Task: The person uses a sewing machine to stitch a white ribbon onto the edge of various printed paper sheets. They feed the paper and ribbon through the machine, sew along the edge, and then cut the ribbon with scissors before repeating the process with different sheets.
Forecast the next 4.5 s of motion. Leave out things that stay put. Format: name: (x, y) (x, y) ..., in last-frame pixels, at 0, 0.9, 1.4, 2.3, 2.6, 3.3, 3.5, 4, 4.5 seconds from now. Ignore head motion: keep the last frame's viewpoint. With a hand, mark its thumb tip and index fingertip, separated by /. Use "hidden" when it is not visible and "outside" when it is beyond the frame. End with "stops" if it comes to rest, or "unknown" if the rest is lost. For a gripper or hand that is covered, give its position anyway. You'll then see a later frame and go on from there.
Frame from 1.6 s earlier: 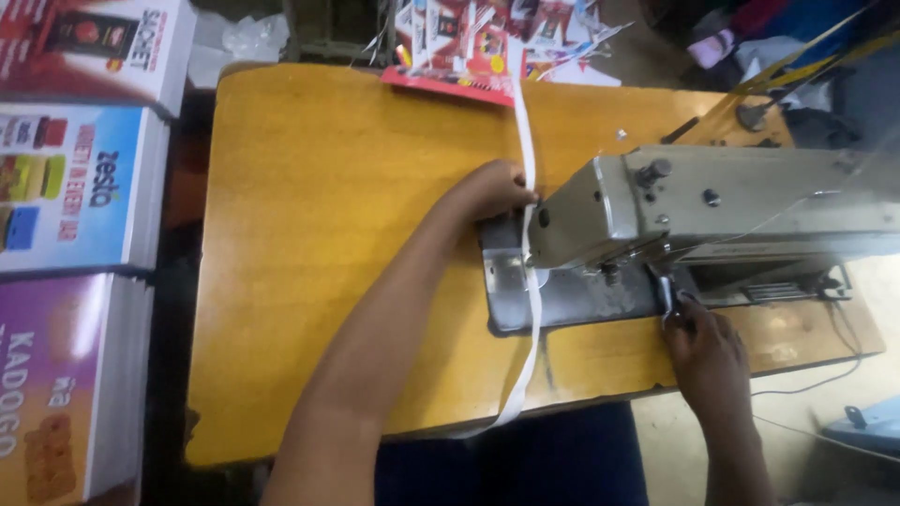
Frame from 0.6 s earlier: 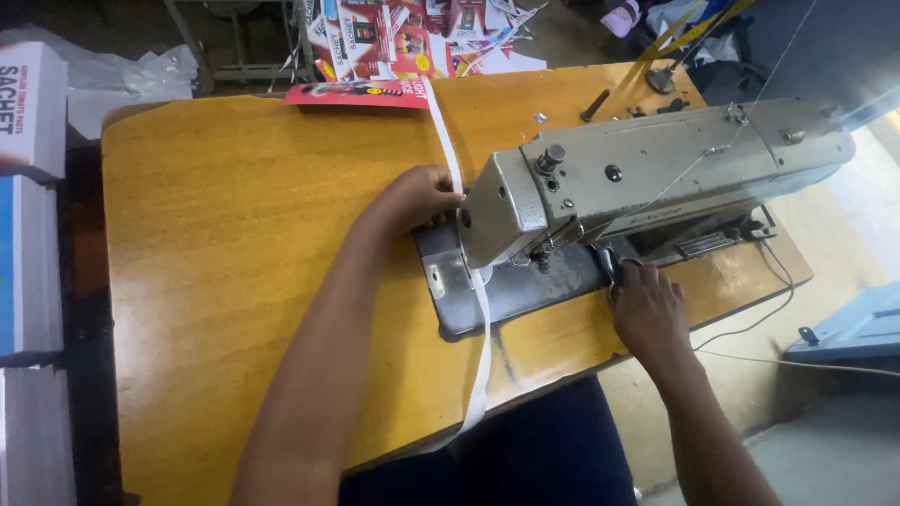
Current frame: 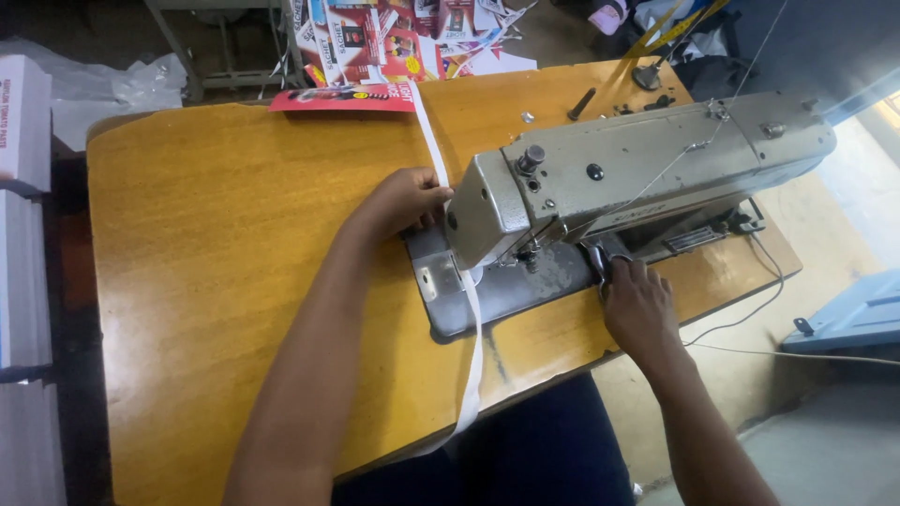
metal scissors: (599, 263) (617, 276) (617, 276) (617, 276) (617, 276) (601, 251) (606, 258) stops
left hand: (451, 195)/(442, 205) (449, 193)/(438, 211) (451, 197)/(440, 208) (451, 204)/(451, 208) (449, 213)/(453, 210) (446, 232)/(450, 222) stops
right hand: (608, 286)/(611, 272) outside outside (871, 145)/(879, 112) (700, 321)/(674, 305) (599, 271)/(601, 241) (602, 277)/(607, 247) (610, 293)/(616, 267) (605, 298)/(615, 281)

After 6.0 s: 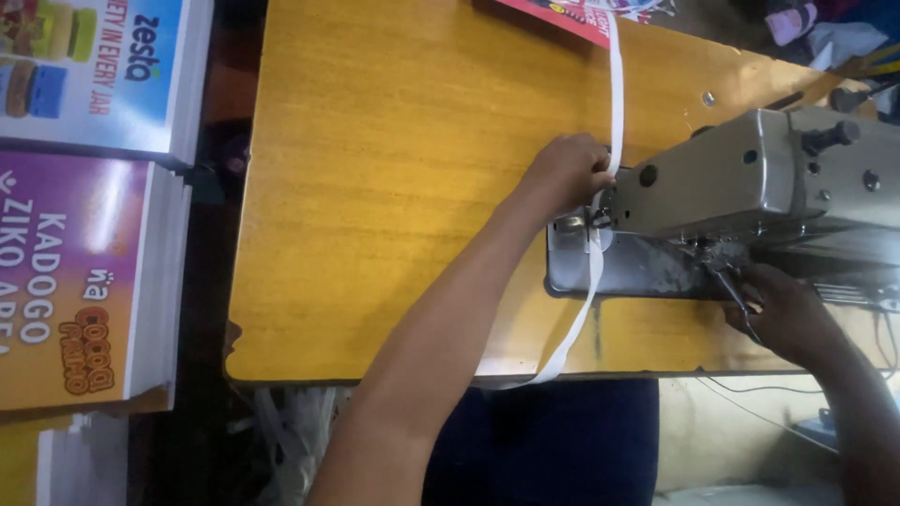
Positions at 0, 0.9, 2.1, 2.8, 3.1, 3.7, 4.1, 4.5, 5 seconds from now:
metal scissors: (735, 292) (682, 258) (740, 281) (747, 292) stops
long white ribbon: (589, 298) (592, 285) (590, 299) (590, 299) (590, 299) (590, 299) (584, 320) (595, 332) (606, 331)
left hand: (615, 178)/(586, 185) (616, 169)/(599, 173) (553, 83)/(509, 53) (570, 143)/(561, 132) (570, 186)/(564, 175) (562, 318)/(555, 300) (589, 357)/(577, 326) (623, 423)/(602, 410) outside/(538, 505)
right hand: (727, 312)/(729, 283) (677, 254)/(680, 236) (720, 315)/(730, 308) (749, 324)/(747, 315) (764, 329)/(755, 324) (794, 359)/(790, 339) outside (688, 420)/(673, 386) (647, 408)/(627, 355)

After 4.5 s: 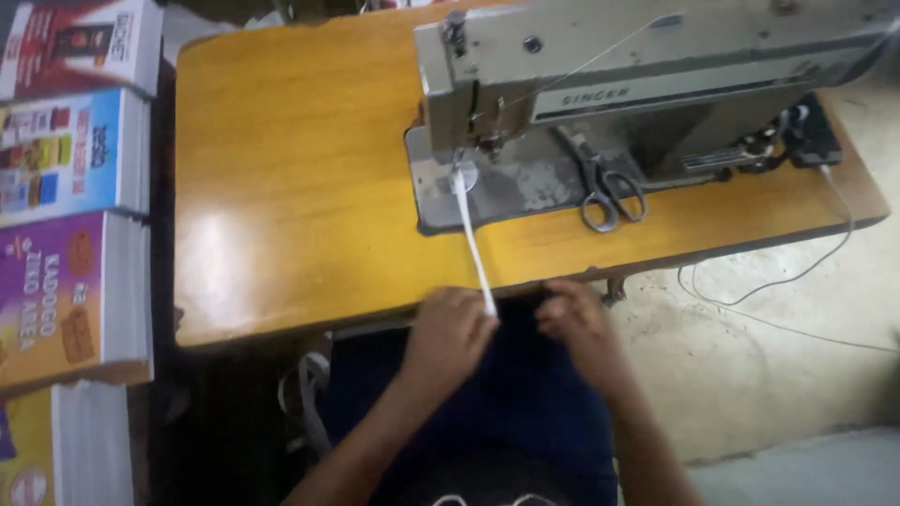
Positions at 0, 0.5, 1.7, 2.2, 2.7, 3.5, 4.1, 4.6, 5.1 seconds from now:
long white ribbon: (475, 253) (482, 249) (475, 239) (467, 230) (466, 236) (471, 238) (470, 237) (481, 288) (484, 294)
left hand: (497, 318)/(483, 315) (466, 417)/(457, 413) (386, 301)/(345, 225) (408, 486)/(495, 306) (549, 378)/(568, 329) (480, 252)/(475, 214) (400, 244)/(395, 224) (474, 162)/(519, 151) (520, 109)/(560, 92)
right hand: (560, 303)/(555, 282) (486, 292)/(478, 257) (488, 304)/(485, 267) (471, 322)/(466, 295) (504, 319)/(490, 292) (484, 305)/(480, 271) (483, 305)/(490, 267) stops

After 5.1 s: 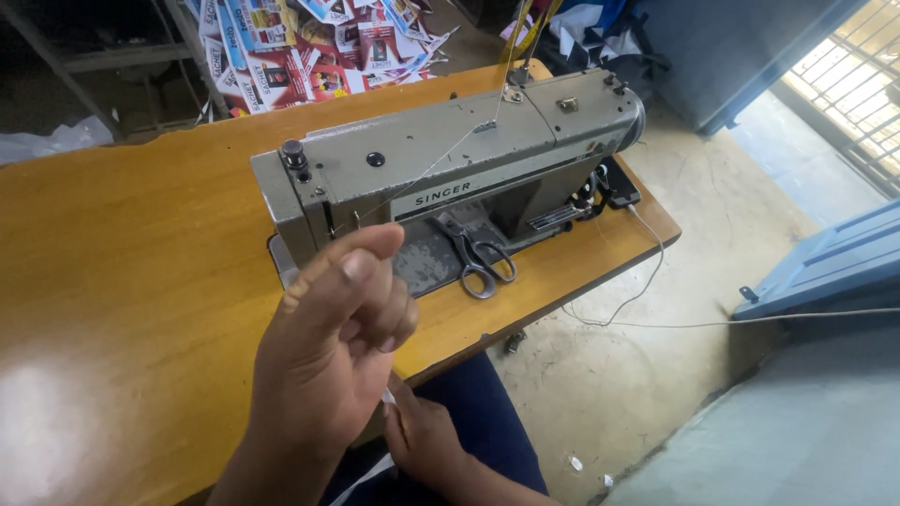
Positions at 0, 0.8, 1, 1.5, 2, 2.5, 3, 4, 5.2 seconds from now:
long white ribbon: (388, 396) (385, 390) (385, 390) (385, 389) (385, 385) (376, 359) (361, 347) (359, 338) (344, 314)
left hand: (365, 261)/(400, 239) (352, 272)/(386, 249) (350, 274)/(387, 250) (347, 278)/(384, 253) (345, 281)/(380, 257) (341, 293)/(354, 275) (349, 334)/(356, 298) (371, 339)/(359, 320) (373, 350)/(365, 341)

